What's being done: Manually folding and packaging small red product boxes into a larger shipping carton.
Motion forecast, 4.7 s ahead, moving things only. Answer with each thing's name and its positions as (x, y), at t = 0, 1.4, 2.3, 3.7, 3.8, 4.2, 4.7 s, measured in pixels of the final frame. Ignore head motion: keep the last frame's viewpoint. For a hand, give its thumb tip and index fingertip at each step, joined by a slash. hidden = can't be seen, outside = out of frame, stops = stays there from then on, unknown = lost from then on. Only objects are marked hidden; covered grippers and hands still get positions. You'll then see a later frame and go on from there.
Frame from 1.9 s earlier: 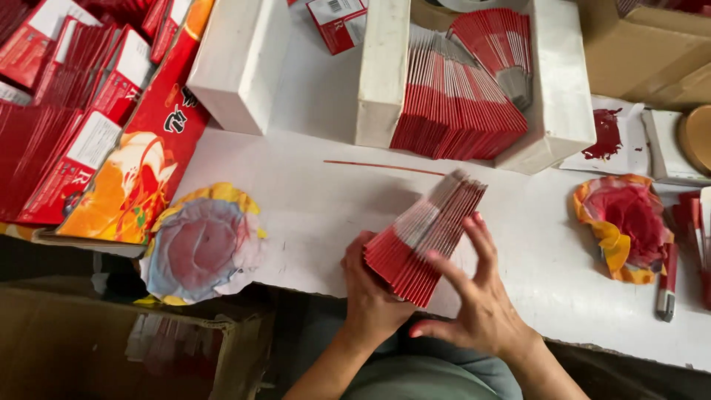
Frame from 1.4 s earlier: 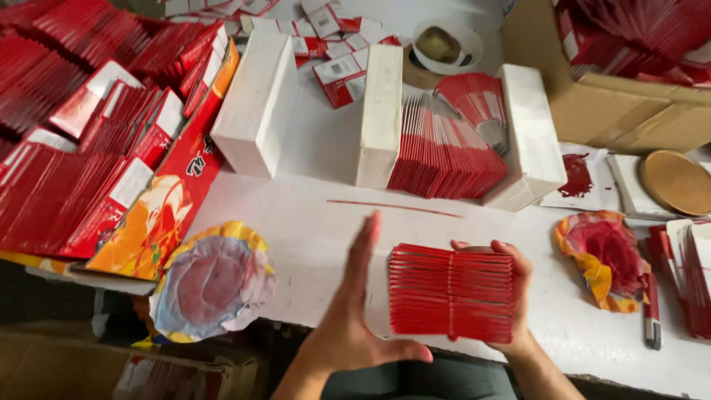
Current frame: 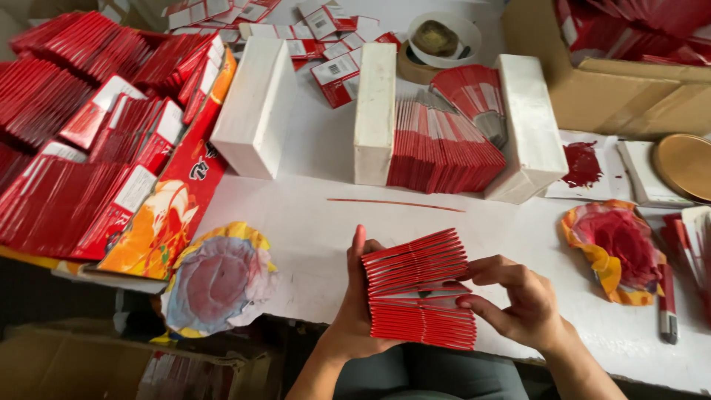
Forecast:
stack of flat red boxes: (419, 291) (423, 295) (428, 300) (418, 309) (418, 309) (412, 321) (355, 297)
red and white product box: (428, 294) (552, 340) (505, 323) (502, 325) (501, 326) (492, 324) (466, 237)
red and white product box: hidden hidden hidden (413, 272) (411, 276) (367, 298) (154, 347)
left hand: (425, 336)/(353, 231) (419, 324)/(390, 262) (418, 381)/(364, 249) (379, 274)/(374, 260) (375, 274)/(368, 264) (324, 315)/(311, 291) outside/(72, 385)
right hand: (462, 301)/(477, 278) (474, 337)/(502, 227) (450, 313)/(453, 258) (445, 314)/(452, 264) (444, 313)/(450, 263) (441, 311)/(440, 270) (384, 291)/(368, 267)

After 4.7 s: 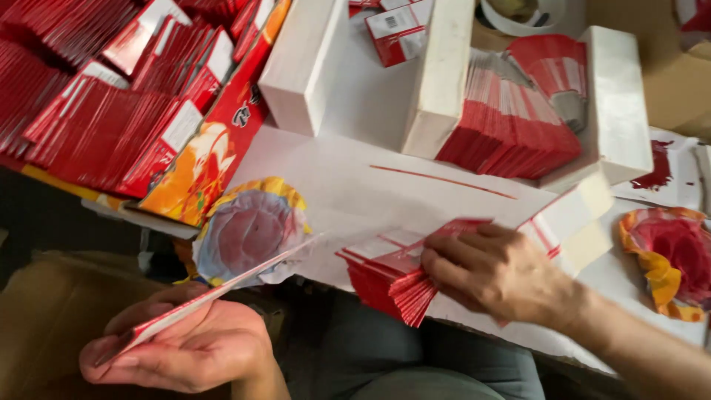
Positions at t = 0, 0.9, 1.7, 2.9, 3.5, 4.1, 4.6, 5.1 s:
stack of flat red boxes: (400, 278) (366, 98) stops
red and white product box: (550, 236) (493, 123) (505, 300) (380, 256) (372, 257) (375, 259) (359, 266) (354, 268)
red and white product box: (206, 300) (356, 244) (375, 216) stops
thin red-stained stick: (442, 180) (442, 180) (442, 180) (465, 227) (517, 298) (414, 264) (413, 286) (438, 301)
left hand: (125, 356)/(128, 327) (306, 258)/(299, 244) (514, 331)/(511, 257) (303, 223)/(365, 196) (299, 231)/(363, 200) (317, 217)/(372, 212) (310, 216)/(373, 222) (308, 224)/(362, 222)
right hand: (440, 278)/(430, 251) (392, 159)/(404, 112) (533, 258)/(539, 253) (520, 254)/(525, 243) (589, 309)/(588, 302) (473, 300)/(465, 281) (458, 312)/(454, 286) (456, 302)/(456, 283)

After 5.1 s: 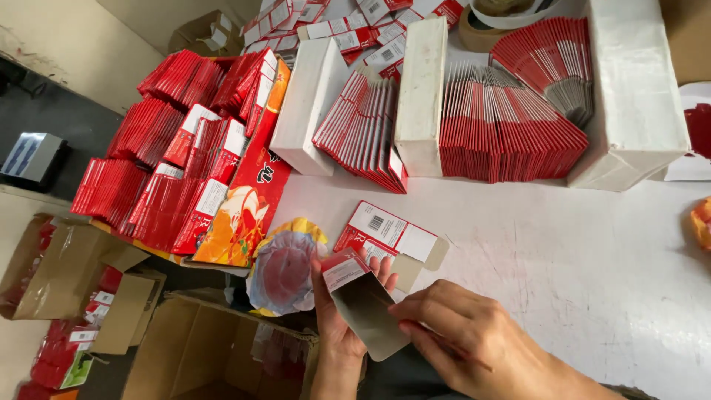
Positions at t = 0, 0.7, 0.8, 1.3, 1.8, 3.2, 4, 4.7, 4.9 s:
red and white product box: (358, 300) (356, 304) (355, 305) (351, 305) (344, 303) hidden (351, 269) (385, 265) (386, 272)
thin red-stained stick: (428, 330) (430, 298) (433, 302) (415, 298) (422, 297) (450, 308) (474, 343) (505, 318) (499, 304)
left hand: (310, 265)/(361, 255) (313, 266)/(363, 254) (313, 266)/(363, 254) (303, 269)/(354, 257) (297, 271)/(340, 254) unknown
right hand: (408, 337)/(402, 319) (419, 301)/(416, 299) (419, 303)/(413, 301) (419, 304)/(415, 305) (430, 300)/(408, 299) (436, 314)/(411, 298) (451, 342)/(422, 329) (482, 322)/(461, 307) (482, 306)/(456, 297)

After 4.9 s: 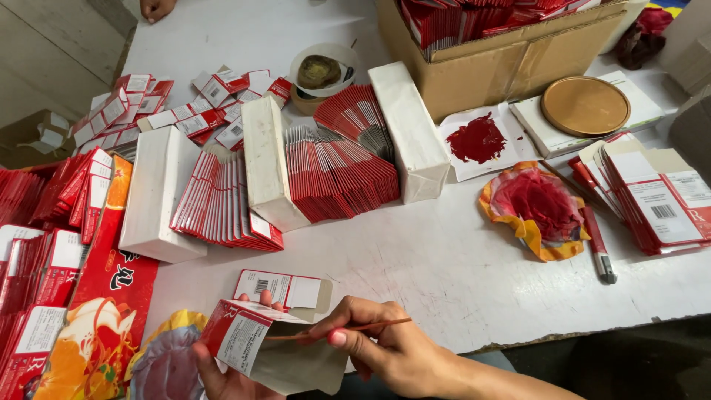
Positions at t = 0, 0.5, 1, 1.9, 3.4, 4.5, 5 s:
red and white product box: (264, 342) (260, 342) (266, 343) (271, 360) (270, 326) (259, 379) (268, 373)
thin red-stained stick: (336, 330) (349, 358) (333, 356) (346, 380) (302, 362) outside outside
left hand: (193, 348)/(243, 300) (196, 347)/(245, 301) (204, 344)/(254, 300) (201, 347)/(258, 312) (197, 374)/(226, 317) outside/(199, 359) (195, 392)/(217, 348)
right hand: (331, 337)/(312, 339) (334, 365)/(330, 361) (325, 367)/(314, 361) (328, 376)/(319, 371) (327, 383)/(326, 369) outside outside

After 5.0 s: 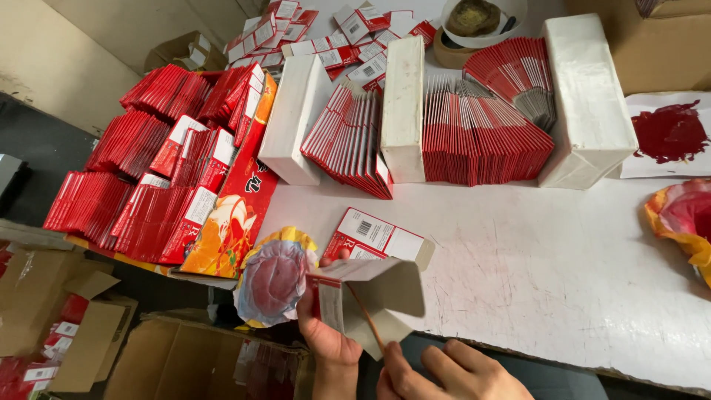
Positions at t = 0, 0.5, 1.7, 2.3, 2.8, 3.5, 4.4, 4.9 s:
red and white product box: (362, 298) (358, 314) (357, 311) (348, 313) (349, 319) (348, 321) (345, 327) (351, 321)
thin red-stained stick: (375, 333) (433, 351) (395, 335) (383, 341) (387, 340) (388, 342) (411, 360) (421, 346)
left hand: (301, 290)/(324, 261) (288, 277)/(348, 267) (275, 288)/(335, 268) (266, 298)/(280, 251) (260, 313)/(291, 261) (260, 305)/(310, 276) (262, 297)/(315, 286) (287, 278)/(331, 281)
right hand: (405, 363)/(396, 344) (444, 371)/(422, 341) (410, 365)/(411, 365) (407, 374)/(403, 364) (403, 370)/(402, 360) (406, 371)/(404, 363) (413, 376)/(427, 373) (434, 384)/(444, 363)

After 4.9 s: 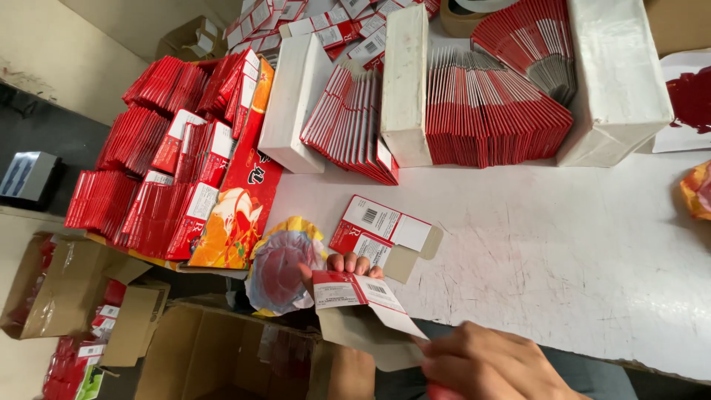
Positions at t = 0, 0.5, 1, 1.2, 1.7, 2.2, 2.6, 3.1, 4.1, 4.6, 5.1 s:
red and white product box: (361, 309) (364, 317) (368, 321) (367, 316) (361, 322) (360, 325) (363, 321) (364, 315) (368, 307) (367, 308) (360, 304)
thin red-stained stick: (416, 343) (413, 344) (397, 335) (394, 329) (396, 349) (384, 345) (385, 344) (381, 342) (402, 359) (420, 350) (446, 356)
left hand: (296, 268)/(338, 271) (307, 268)/(347, 278) (308, 280)/(348, 282) (308, 277)/(349, 281) (295, 290)/(336, 294) (296, 295)/(339, 298) (295, 301)/(342, 297) (303, 297)/(346, 290) (321, 279)/(347, 282) (317, 275)/(333, 272) (293, 287)/(302, 281)
right hand: (428, 382)/(438, 362) (424, 376)/(432, 357) (423, 359)/(420, 344) (424, 356)/(419, 339) (415, 388)/(419, 366) (400, 385)/(401, 355) (407, 386)/(412, 366) (403, 377)/(398, 353) (422, 386)/(421, 371) (447, 378)/(448, 359) (569, 395)/(557, 377)

